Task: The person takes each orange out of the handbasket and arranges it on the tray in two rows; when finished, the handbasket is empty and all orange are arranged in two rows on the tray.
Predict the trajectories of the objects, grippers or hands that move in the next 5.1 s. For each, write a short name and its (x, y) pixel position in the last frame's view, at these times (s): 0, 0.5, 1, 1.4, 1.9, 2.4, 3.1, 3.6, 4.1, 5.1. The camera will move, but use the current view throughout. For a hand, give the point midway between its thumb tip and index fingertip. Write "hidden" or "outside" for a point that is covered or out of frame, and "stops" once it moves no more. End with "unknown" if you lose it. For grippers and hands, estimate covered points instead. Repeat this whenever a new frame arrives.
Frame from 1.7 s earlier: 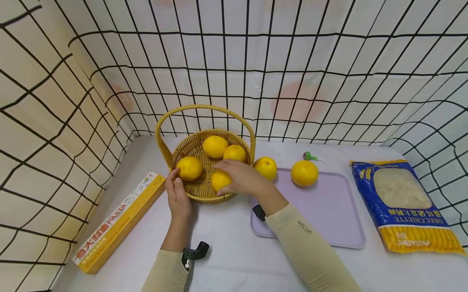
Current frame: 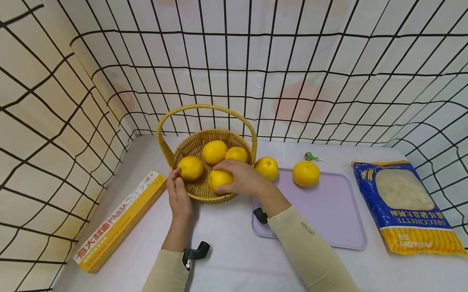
orange: (222, 180) (223, 176) (228, 174) (234, 176) (242, 181) (261, 174) (294, 166) (312, 165) (331, 164) (347, 174)
right hand: (218, 180) (219, 175) (227, 172) (234, 174) (243, 179) (263, 172) (295, 162) (314, 158) (336, 157) (356, 167)

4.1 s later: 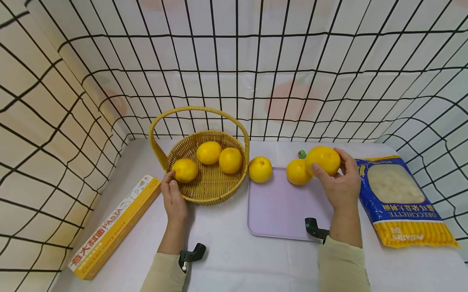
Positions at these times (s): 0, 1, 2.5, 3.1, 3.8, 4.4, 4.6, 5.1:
orange: (322, 161) (339, 170) (340, 174) stops
right hand: (327, 154) (348, 163) (350, 164) (345, 156) (305, 154) (268, 164) (255, 170) (235, 175)

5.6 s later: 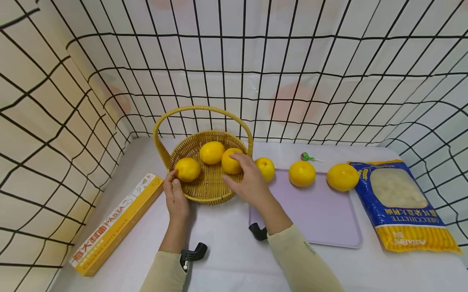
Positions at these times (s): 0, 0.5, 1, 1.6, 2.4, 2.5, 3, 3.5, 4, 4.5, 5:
orange: (233, 161) (233, 161) (230, 163) (232, 162) (230, 161) (230, 161) (231, 163) (231, 166) (228, 169) (225, 170) (223, 169)
right hand: (229, 166) (223, 162) (223, 164) (222, 161) (222, 157) (222, 157) (224, 162) (225, 165) (222, 168) stops

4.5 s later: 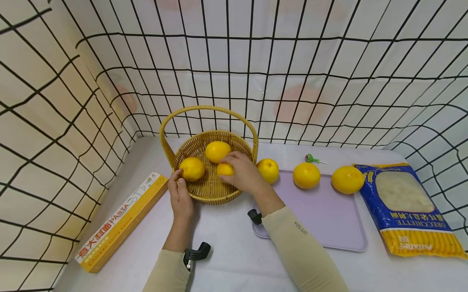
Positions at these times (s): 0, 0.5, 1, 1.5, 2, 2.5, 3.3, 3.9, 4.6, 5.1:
orange: (229, 170) (227, 169) (227, 168) (231, 166) (242, 173) (257, 180) (271, 199) (267, 216) (265, 221) (264, 220)
right hand: (223, 169) (223, 168) (224, 166) (229, 166) (243, 169) (258, 177) (269, 194) (262, 211) (259, 218) (258, 218)

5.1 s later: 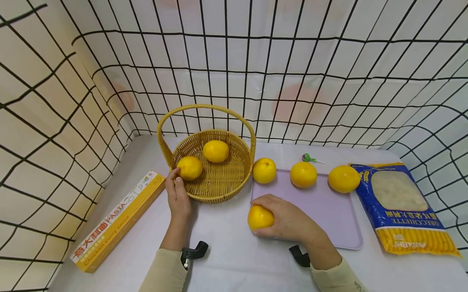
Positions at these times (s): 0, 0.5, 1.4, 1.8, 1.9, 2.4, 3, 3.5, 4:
right hand: (256, 217) (259, 215) (260, 213) (258, 214) (255, 216) (248, 214) (231, 192) (226, 172) (218, 155)

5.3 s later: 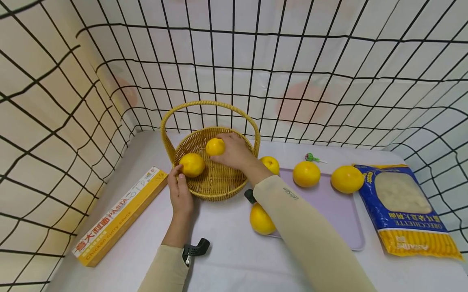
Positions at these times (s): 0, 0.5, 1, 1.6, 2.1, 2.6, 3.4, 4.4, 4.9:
orange: (217, 147) (218, 147) (218, 148) (217, 147) (217, 147) (217, 147) (217, 148) (209, 147) (206, 154)
right hand: (217, 146) (220, 145) (219, 146) (218, 145) (218, 145) (217, 145) (218, 146) (211, 145) (207, 153)

